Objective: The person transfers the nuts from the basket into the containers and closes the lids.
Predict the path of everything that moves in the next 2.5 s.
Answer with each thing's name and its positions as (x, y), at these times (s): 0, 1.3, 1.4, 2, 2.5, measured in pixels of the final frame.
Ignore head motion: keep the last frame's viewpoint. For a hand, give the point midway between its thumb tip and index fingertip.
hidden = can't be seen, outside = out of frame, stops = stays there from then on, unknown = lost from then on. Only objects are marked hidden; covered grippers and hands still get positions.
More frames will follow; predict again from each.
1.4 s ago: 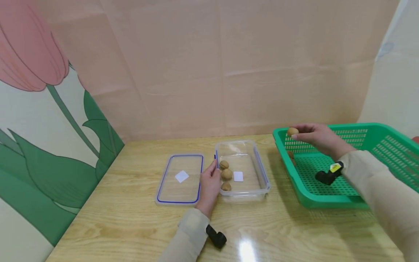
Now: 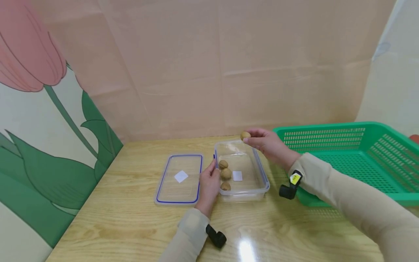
walnut: hidden (223, 171) (223, 171) (224, 180) (224, 180)

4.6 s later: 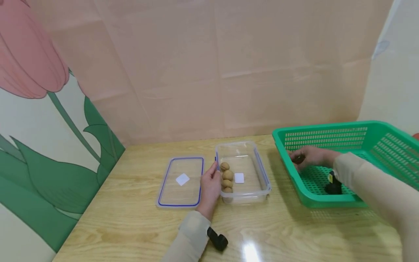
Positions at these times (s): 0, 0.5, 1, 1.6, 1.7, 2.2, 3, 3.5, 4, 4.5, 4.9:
walnut: hidden (295, 162) (295, 150) (293, 137) (292, 135) (278, 126) (247, 136) (237, 144) (230, 152) (229, 162) (231, 165)
right hand: (299, 166) (299, 163) (301, 151) (299, 138) (297, 135) (284, 125) (254, 135) (244, 142) (237, 151) (236, 161) (238, 165)

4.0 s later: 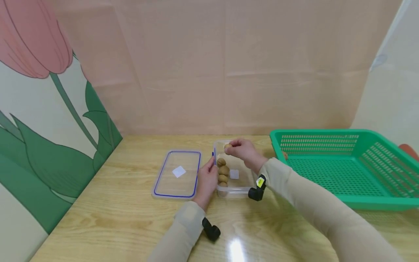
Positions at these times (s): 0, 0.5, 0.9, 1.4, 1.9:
walnut: (228, 148) (226, 158) (228, 161) stops
right hand: (234, 148) (233, 157) (234, 161) (235, 156) (245, 129)

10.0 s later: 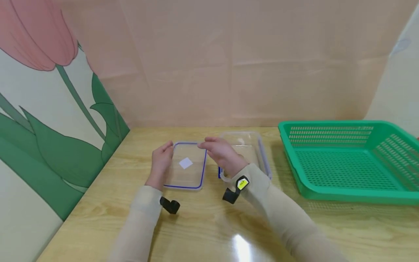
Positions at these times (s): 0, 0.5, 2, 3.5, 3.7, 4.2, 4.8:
clear plastic lid with blue seal: (186, 165) (186, 165) (189, 146) (241, 127) (243, 126) (245, 129) (240, 139)
left hand: (180, 145) (170, 152) (174, 137) (221, 129) (222, 129) (220, 136) (222, 147)
right hand: (210, 142) (211, 153) (221, 140) (279, 130) (281, 132) (285, 137) (274, 143)

